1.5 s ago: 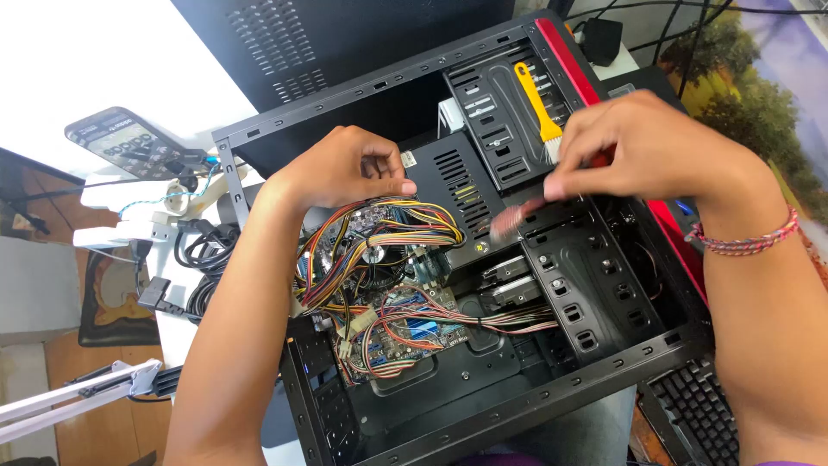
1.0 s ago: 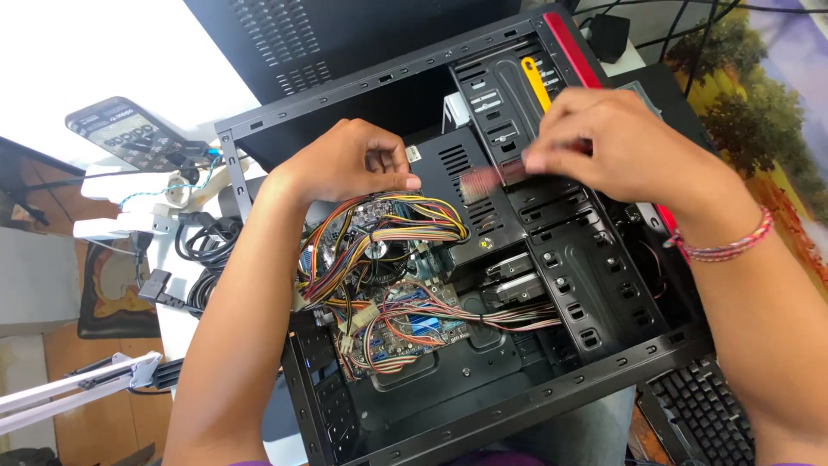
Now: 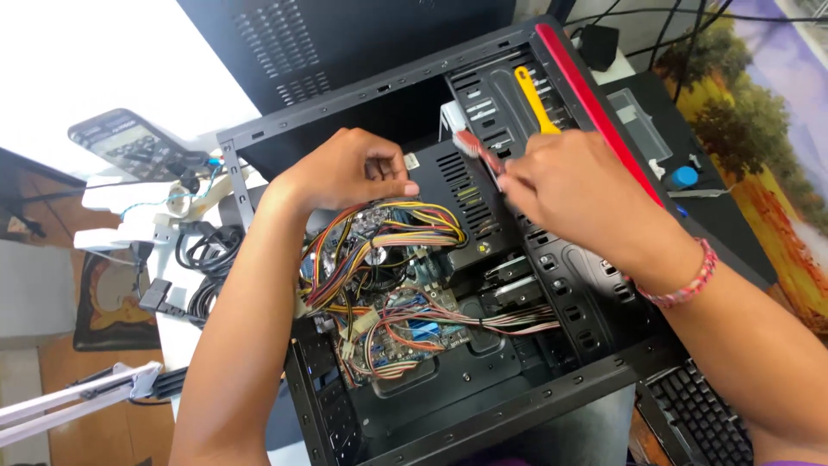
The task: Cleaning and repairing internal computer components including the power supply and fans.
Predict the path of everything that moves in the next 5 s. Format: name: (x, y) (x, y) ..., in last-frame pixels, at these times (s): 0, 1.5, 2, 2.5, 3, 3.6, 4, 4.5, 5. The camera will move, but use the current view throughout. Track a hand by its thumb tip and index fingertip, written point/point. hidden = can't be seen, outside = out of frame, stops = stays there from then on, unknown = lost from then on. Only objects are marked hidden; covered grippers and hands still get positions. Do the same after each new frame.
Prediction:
red toothbrush: (493, 163) (486, 131) stops
yellow-handled paintbrush: (536, 104) (528, 97) (485, 82) (478, 196) (478, 217) (460, 240) (471, 248) (484, 220) (479, 214)
left hand: (416, 195)/(397, 189) (416, 162)/(395, 165) (421, 198)/(404, 188) (414, 238)/(398, 213) (411, 234)/(398, 213) stops
right hand: (505, 184)/(516, 183) (532, 133)/(552, 126) (494, 135)/(509, 114) (488, 232)/(479, 223) (488, 248)/(478, 240) (484, 263)/(474, 250) (464, 283)/(445, 277) (481, 256)/(466, 254) (484, 248)/(469, 240)

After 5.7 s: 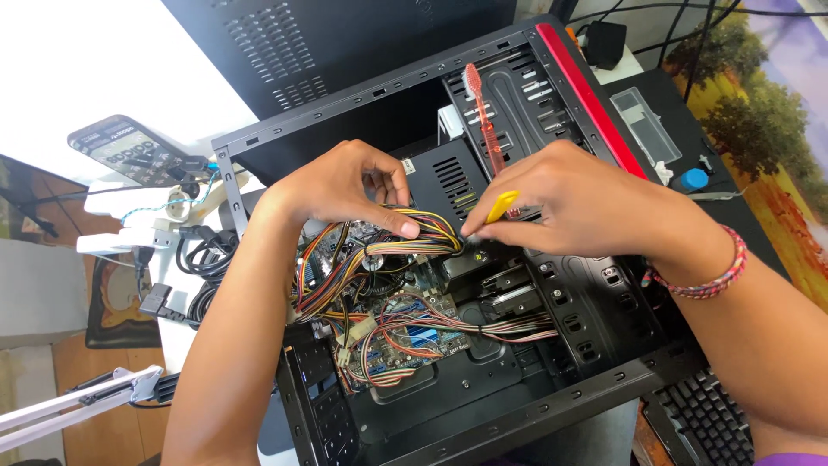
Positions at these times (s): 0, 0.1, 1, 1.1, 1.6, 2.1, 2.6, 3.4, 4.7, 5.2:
yellow-handled paintbrush: (497, 211) (489, 218) (480, 209) (476, 212) (479, 211) (484, 211) (482, 208) stops
right hand: (486, 240)/(470, 233) (488, 240)/(477, 235) (483, 231)/(467, 221) (477, 237)/(462, 225) (477, 235)/(469, 225) (487, 229)/(486, 220) (492, 226)/(493, 219) (478, 225)/(469, 217) stops

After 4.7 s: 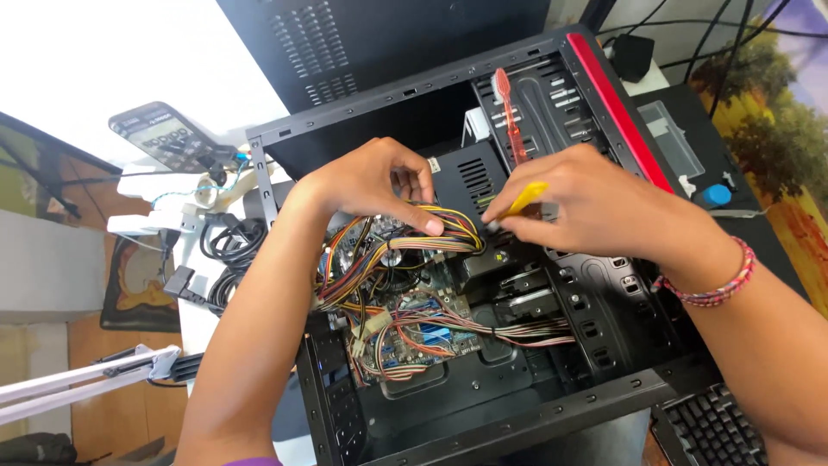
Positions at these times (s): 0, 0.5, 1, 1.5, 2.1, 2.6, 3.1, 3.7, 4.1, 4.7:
right hand: (509, 227)/(493, 216) (507, 224)/(497, 214) (520, 219)/(507, 213) (519, 221)/(512, 212) (512, 228)/(503, 220) (509, 231)/(494, 218) (506, 225)/(497, 212) (509, 229)/(497, 218) (501, 227)/(490, 215) (501, 220)/(490, 209)

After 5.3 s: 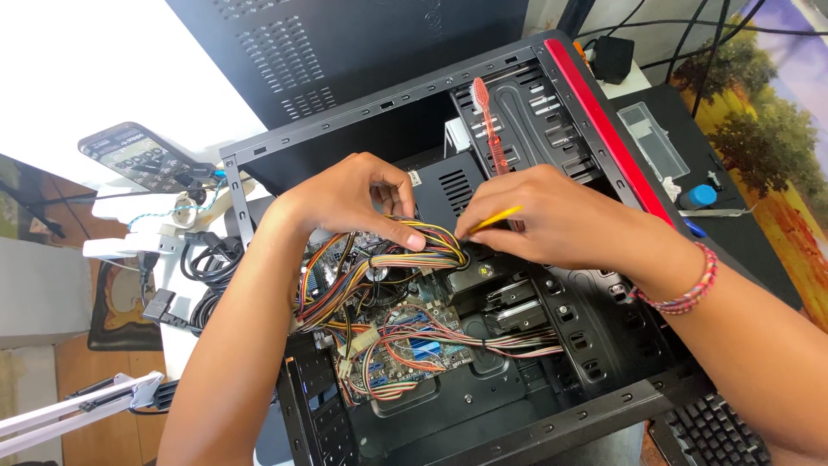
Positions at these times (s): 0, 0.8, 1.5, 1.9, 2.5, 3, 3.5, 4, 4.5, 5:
yellow-handled paintbrush: (495, 219) (480, 218) (475, 214) (478, 203) (474, 206) (485, 194) (493, 199) (492, 196) (490, 195) (482, 194)
right hand: (478, 246)/(464, 233) (481, 226)/(472, 216) (471, 230)/(461, 223) (476, 216)/(467, 210) (469, 220)/(459, 212) (479, 207)/(473, 199) (470, 218)/(460, 209) (478, 215)/(469, 206) (479, 213)/(477, 204) (472, 209)/(472, 201)

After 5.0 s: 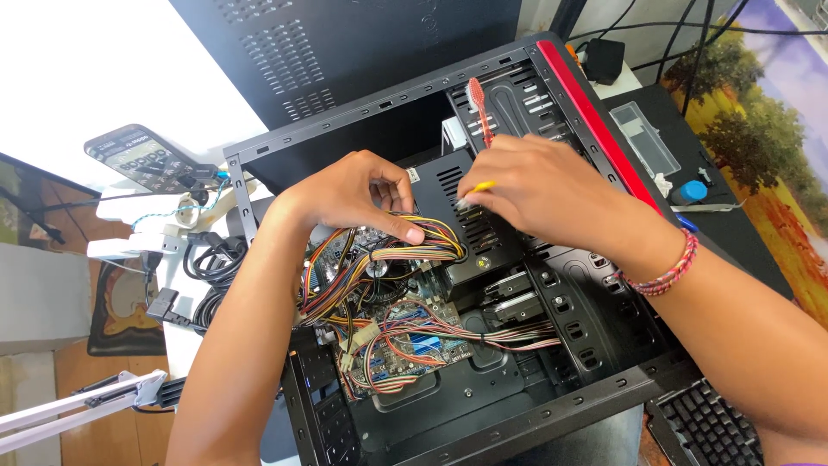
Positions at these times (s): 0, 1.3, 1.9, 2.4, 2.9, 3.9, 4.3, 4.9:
yellow-handled paintbrush: (480, 189) (475, 186) (484, 187) (481, 177) (468, 177) (470, 181) (476, 173) (476, 180)
right hand: (471, 204)/(471, 196) (464, 198)/(461, 193) (473, 199)/(466, 190) (471, 193)/(469, 190) (459, 194)/(457, 188) (461, 197)/(456, 190) (460, 182)/(455, 172) (454, 195)/(447, 186)

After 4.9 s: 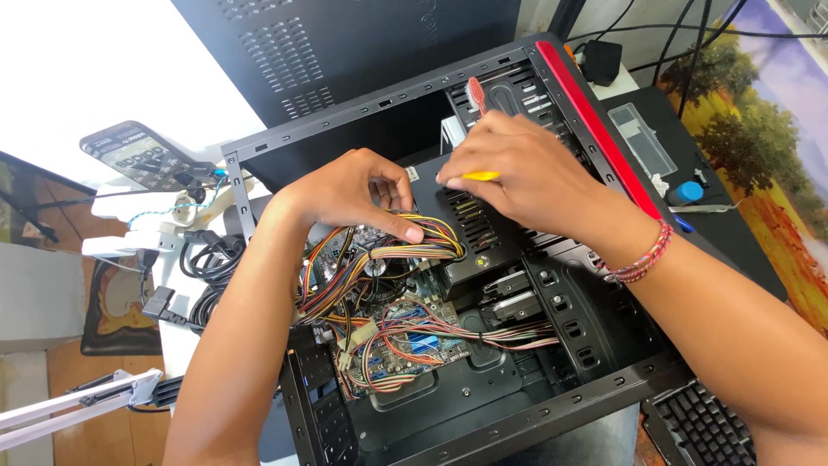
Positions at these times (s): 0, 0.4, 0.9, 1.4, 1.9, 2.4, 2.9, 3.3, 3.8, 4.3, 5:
yellow-handled paintbrush: (477, 176) (470, 164) (464, 152) (473, 138) (492, 200) (476, 168) (488, 201) (494, 146) (493, 193) (447, 170) (446, 155)
right hand: (455, 191)/(448, 183) (456, 174)/(454, 170) (452, 168)/(451, 165) (454, 155)/(454, 153) (492, 227)/(479, 227) (455, 174)/(443, 161) (488, 232)/(494, 228) (473, 151)/(461, 133) (489, 222)/(493, 226) (444, 210)/(446, 203) (440, 191)/(428, 188)

